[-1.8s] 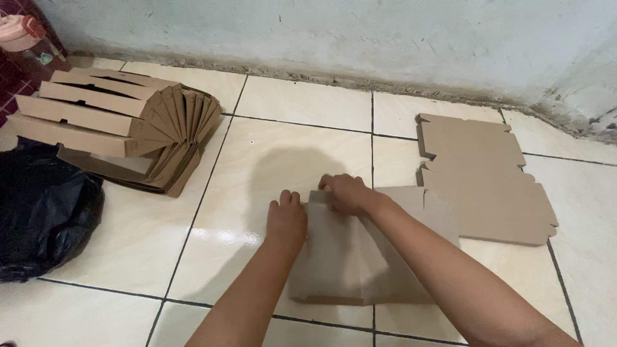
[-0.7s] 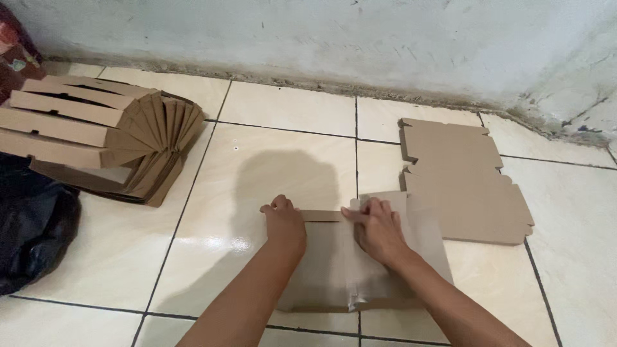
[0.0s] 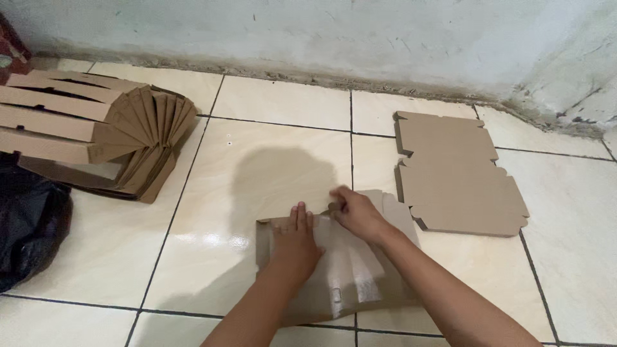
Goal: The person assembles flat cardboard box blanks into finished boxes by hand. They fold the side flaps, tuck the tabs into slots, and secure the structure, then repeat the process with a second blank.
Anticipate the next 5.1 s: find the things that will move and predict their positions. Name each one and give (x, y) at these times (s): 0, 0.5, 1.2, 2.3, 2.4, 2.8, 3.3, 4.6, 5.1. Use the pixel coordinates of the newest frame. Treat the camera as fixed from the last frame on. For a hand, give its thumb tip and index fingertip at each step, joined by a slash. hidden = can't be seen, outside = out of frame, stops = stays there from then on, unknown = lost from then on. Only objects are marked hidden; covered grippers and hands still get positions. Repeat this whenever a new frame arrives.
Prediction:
brown cardboard folding box: (337, 258) (336, 262) (307, 254) (296, 255) (296, 253) (299, 255) (298, 255) (310, 255) (293, 226)
left hand: (323, 250)/(309, 213) (325, 249)/(325, 215) (306, 236)/(300, 217) (314, 237)/(314, 215) (319, 243)/(324, 215) (332, 243)/(335, 218) (338, 243)/(339, 232) (336, 225)/(334, 222) (344, 212)/(348, 213)
right hand: (332, 214)/(332, 196) (343, 242)/(331, 232) (326, 211)/(317, 203) (340, 239)/(330, 211) (337, 238)/(329, 211) (354, 235)/(349, 210) (371, 205)/(368, 209) (377, 230)/(386, 214) (378, 234)/(363, 215)

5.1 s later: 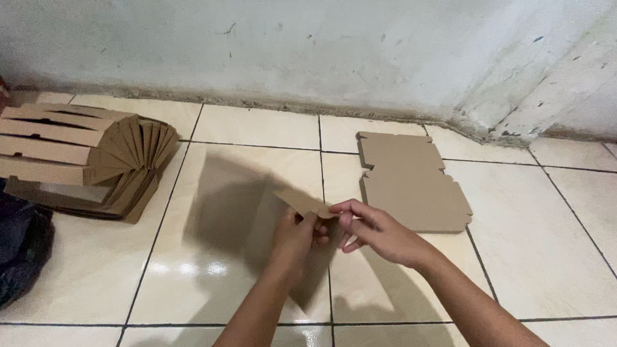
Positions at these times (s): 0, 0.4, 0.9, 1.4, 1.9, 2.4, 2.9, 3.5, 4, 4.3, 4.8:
brown cardboard folding box: (270, 224) (301, 194) (296, 203) (291, 198) (288, 200) (286, 199) (285, 199) (285, 207) (275, 209) (284, 221) (310, 233)
left hand: (313, 210)/(318, 212) (320, 224)/(321, 225) (313, 228)/(319, 230) (317, 220)/(325, 221) (313, 214)/(327, 214) (322, 214)/(326, 213) (316, 214)/(321, 221) (324, 212)/(328, 222) (320, 191)/(321, 200) (357, 215)/(343, 222) (337, 213)/(339, 221)
right hand: (340, 222)/(329, 210) (337, 261)/(338, 236) (341, 239)/(343, 246) (343, 216)/(351, 225) (342, 217)/(354, 223) (339, 216)/(352, 225) (338, 217)/(342, 227) (333, 210)/(342, 208) (348, 212)/(347, 196) (354, 190)/(360, 188) (350, 197)/(359, 182)

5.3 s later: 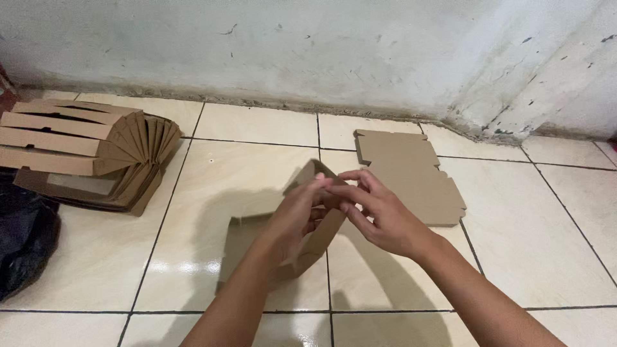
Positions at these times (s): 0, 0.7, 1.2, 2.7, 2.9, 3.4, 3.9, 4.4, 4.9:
brown cardboard folding box: (284, 236) (279, 243) (281, 258) (298, 255) (303, 247) (312, 204) (312, 207) (307, 221) (282, 203)
left hand: (321, 179)/(336, 194) (322, 211)/(323, 218) (323, 200)/(327, 207) (313, 200)/(313, 203) (306, 188)/(306, 187) (317, 185)/(318, 179) (319, 190)/(319, 189) (322, 190)/(323, 195) (336, 232)/(339, 228)
right hand: (347, 205)/(330, 189) (342, 207)/(346, 211) (335, 199)/(337, 189) (326, 254)/(325, 213) (338, 233)/(327, 207) (341, 198)/(355, 209) (344, 196)/(353, 201) (353, 200)/(348, 197) (381, 179)/(359, 188)

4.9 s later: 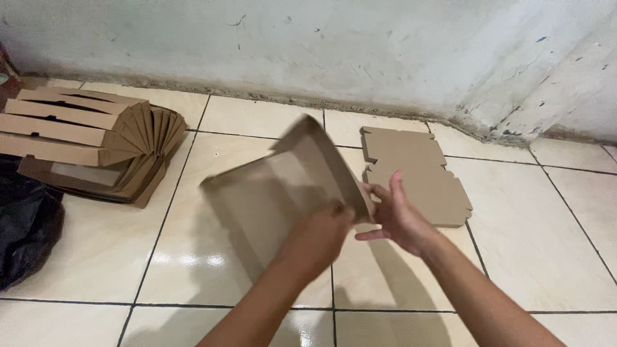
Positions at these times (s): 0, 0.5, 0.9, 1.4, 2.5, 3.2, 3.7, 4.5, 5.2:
brown cardboard folding box: (287, 198) (297, 201) (295, 178) (321, 193) (292, 196) (298, 193) (294, 205) (284, 197) (319, 219)
left hand: (341, 229)/(345, 225) (327, 191)/(323, 190) (323, 198)/(322, 199) (331, 215)/(328, 218) (320, 206)/(325, 210) (322, 207)/(325, 213) (324, 206)/(330, 212) (320, 196)/(337, 203) (284, 216)/(265, 206)
right hand: (389, 176)/(365, 186) (361, 206)/(376, 165) (343, 222)/(347, 188) (341, 209)/(342, 206) (342, 208)/(337, 201) (342, 212)/(342, 208) (338, 203)/(338, 202) (330, 214)/(345, 203) (364, 227)/(361, 226)

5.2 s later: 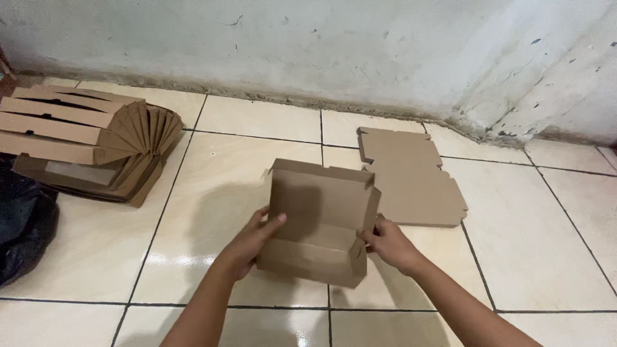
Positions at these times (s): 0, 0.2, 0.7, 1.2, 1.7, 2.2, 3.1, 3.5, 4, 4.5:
brown cardboard folding box: (316, 222) (321, 225) (334, 220) (283, 191) (286, 188) (276, 191) (265, 193) (259, 204) (262, 196) (265, 191)
left hand: (282, 219)/(263, 209) (273, 219)/(275, 210) (311, 199)/(295, 157) (315, 188)/(321, 198) (317, 215)/(320, 209) (317, 223)/(322, 222) (302, 206)/(312, 212) (300, 206)/(309, 210) (297, 203)/(304, 201) (305, 197)/(308, 191)
right hand: (361, 230)/(358, 228) (352, 238)/(356, 221) (362, 201)/(355, 183) (346, 199)/(339, 197) (318, 211)/(325, 209) (303, 207)/(315, 205) (311, 197)/(318, 200) (310, 200)/(316, 203) (308, 196)/(312, 197) (306, 200)/(315, 193)

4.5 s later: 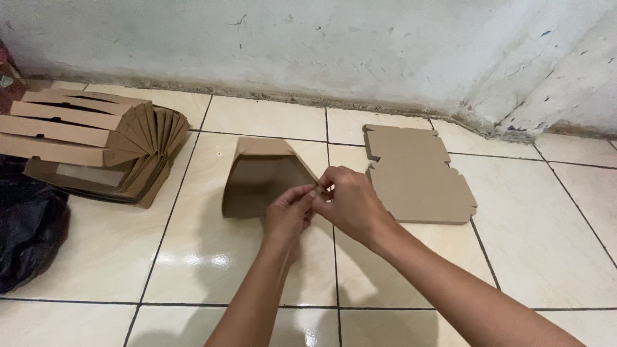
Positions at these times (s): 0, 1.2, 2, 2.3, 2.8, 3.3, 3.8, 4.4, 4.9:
brown cardboard folding box: (272, 188) (271, 207) (319, 241) (323, 259) (311, 194) (328, 224) (315, 217) (305, 215) (299, 220)
left hand: (311, 194)/(314, 189) (330, 200)/(325, 194) (295, 182)/(297, 174) (297, 210)/(298, 197) (269, 168)/(271, 171) (320, 161)/(329, 178) (322, 179)/(328, 192) (316, 196)/(314, 203) (320, 200)/(319, 209)
right hand: (313, 197)/(322, 190) (345, 190)/(346, 190) (353, 184)/(349, 181) (347, 197)/(338, 187) (367, 181)/(392, 167) (340, 207)/(348, 198) (339, 203)/(341, 193) (339, 197)/(337, 195) (338, 192)/(335, 196)

